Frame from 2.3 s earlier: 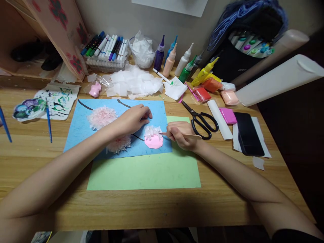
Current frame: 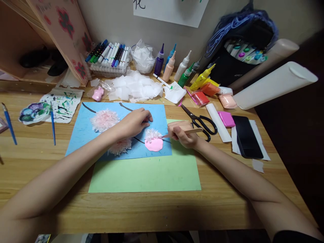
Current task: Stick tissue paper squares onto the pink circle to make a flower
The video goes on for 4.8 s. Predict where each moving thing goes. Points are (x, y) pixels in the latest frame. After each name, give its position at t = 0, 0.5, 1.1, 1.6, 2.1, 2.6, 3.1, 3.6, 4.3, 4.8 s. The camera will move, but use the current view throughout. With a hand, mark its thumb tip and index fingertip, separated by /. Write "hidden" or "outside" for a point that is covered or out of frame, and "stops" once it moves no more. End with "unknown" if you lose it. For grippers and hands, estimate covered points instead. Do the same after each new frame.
wooden craft stick: (182, 133) (175, 132) (187, 119) (203, 143) hidden hidden (201, 119) (186, 135) (186, 143) (183, 139)
white tissue square: hidden hidden hidden hidden hidden (115, 99) (129, 108) (162, 142) (160, 135) (158, 134)
left hand: (148, 123)/(150, 122) (148, 124)/(151, 122) (148, 123)/(149, 124) (146, 124)/(149, 122) (132, 106)/(135, 107) (112, 102)/(112, 103) (122, 102)/(122, 104) (157, 140)/(162, 139) (159, 134)/(163, 129) (143, 121)/(145, 119)
right hand: (175, 128)/(177, 141) (164, 126)/(168, 138) (164, 113)/(159, 136) unknown

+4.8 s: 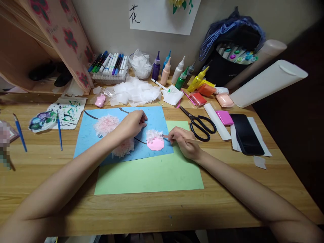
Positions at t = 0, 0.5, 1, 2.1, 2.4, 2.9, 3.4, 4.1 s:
wooden craft stick: (182, 139) (174, 124) (185, 121) (181, 117) (182, 117) (181, 118) (181, 118) (180, 121)
white tissue square: hidden hidden hidden hidden hidden hidden (120, 97) (160, 121)
left hand: (144, 124)/(145, 121) (144, 125)/(146, 121) (144, 123)/(145, 121) (122, 101)/(119, 100) (122, 100)/(118, 98) (112, 95)/(112, 97) (116, 96)/(117, 99) (163, 122)/(158, 132)
right hand: (175, 132)/(170, 142) (165, 119)/(166, 133) (183, 110)/(174, 128) (181, 106)/(173, 123) (182, 106)/(174, 123) (181, 106)/(173, 123) (181, 106)/(173, 124) (161, 119)/(168, 119)

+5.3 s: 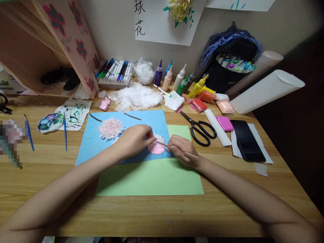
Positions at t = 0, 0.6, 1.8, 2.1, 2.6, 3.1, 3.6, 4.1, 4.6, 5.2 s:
wooden craft stick: (177, 150) (168, 135) (184, 126) (182, 128) (182, 128) (181, 126) (181, 137) (176, 148) (176, 143) (174, 150)
white tissue square: hidden hidden hidden (124, 101) (127, 103) (151, 125) (165, 134) (155, 150) (155, 142) (154, 142)
left hand: (154, 137)/(150, 139) (136, 130)/(140, 131) (129, 114)/(127, 116) (125, 109)/(125, 105) (131, 100)/(129, 104) (158, 129)/(155, 119) (163, 134)/(160, 127) (154, 149)/(152, 144) (150, 140)/(156, 135) (151, 137)/(156, 131)
right hand: (172, 147)/(170, 154) (157, 128)/(163, 142) (182, 115)/(179, 130) (181, 115)/(177, 130) (183, 115)/(178, 130) (173, 124)/(172, 124) (172, 132)/(173, 134) (173, 142)/(168, 154) (169, 137)/(165, 147) (167, 146)/(165, 153)

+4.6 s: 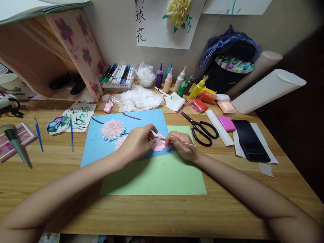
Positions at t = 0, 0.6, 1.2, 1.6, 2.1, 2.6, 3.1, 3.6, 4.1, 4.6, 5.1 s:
wooden craft stick: (177, 142) (176, 149) (171, 143) (158, 125) (185, 122) (173, 123) (182, 121) (164, 94) (156, 92) (159, 108) (161, 109)
blue paper with flower artwork: (127, 136) (127, 136) (127, 136) (127, 136) (127, 136) (120, 144) (124, 146) (132, 141) (126, 129) (123, 125) (119, 125)
white tissue square: (157, 142) (156, 142) (152, 139) (151, 138) (148, 149) stops
bunch of white tissue squares: (143, 99) (143, 99) (143, 99) (143, 99) (143, 99) (143, 99) (143, 99) (143, 99) (137, 95) (136, 101) (137, 101)
left hand: (153, 140)/(158, 135) (153, 138)/(158, 132) (138, 127)/(143, 127) (138, 127)/(142, 127) (106, 129)/(109, 130) (85, 145)/(80, 137) (87, 136)/(93, 134) (102, 129)/(104, 130) (94, 124)/(96, 126) (91, 122)/(86, 118) (80, 119)/(77, 111)
right hand: (171, 137)/(167, 147) (169, 146)/(167, 153) (162, 136)/(166, 147) (146, 120)/(157, 132) (175, 115)/(173, 119) (162, 122)/(167, 124) (171, 123)/(176, 122) (164, 109)/(162, 102) (156, 93)/(154, 95) (149, 110)/(153, 109) (155, 109)/(156, 110)

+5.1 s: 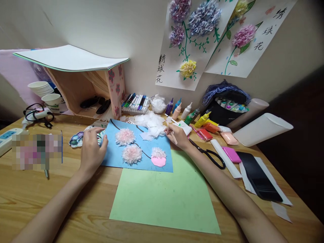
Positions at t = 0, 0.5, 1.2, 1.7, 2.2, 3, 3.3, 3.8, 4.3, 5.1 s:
wooden craft stick: (173, 134) (183, 138) (176, 150) (176, 150) (184, 149) (172, 161) (172, 161) (178, 165) (170, 164) (165, 150)
white tissue square: (164, 130) (167, 138) (164, 163) (164, 166) (162, 164) (156, 158) (156, 156) (158, 155) (158, 155) (156, 152)
white tissue square: hidden (167, 140) (161, 143) (161, 142) (165, 139) stops
left hand: (107, 136)/(106, 128) (142, 152)/(146, 143) (160, 163)/(160, 167) (160, 167)/(161, 168) (158, 165)/(158, 167) (153, 157)/(151, 158) (151, 152)/(150, 154) (155, 151)/(153, 153) (154, 149)/(153, 152) (151, 149)/(152, 153)
right hand: (167, 134)/(169, 135) (172, 138)/(179, 139) (170, 152)/(172, 152) (169, 149)/(171, 150) (179, 145)/(175, 144) (169, 161)/(166, 164) (169, 159)/(166, 163) (178, 164)/(172, 168) (168, 162)/(165, 167) (161, 141)/(162, 154)

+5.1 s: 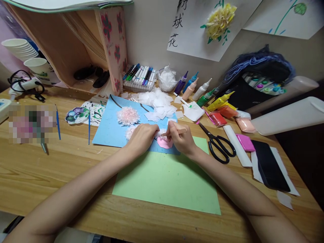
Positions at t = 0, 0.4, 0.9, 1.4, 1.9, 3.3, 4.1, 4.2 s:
wooden craft stick: (173, 133) (171, 135) (175, 129) (171, 134) (172, 125) (173, 132) (193, 125) (195, 131)
right hand: (169, 123)/(169, 137) (168, 124)/(169, 139) (170, 118)/(168, 133) (168, 126)/(170, 139) (169, 113)/(167, 128) (167, 121)/(170, 137) (191, 114)/(186, 128) (194, 119)/(189, 132)

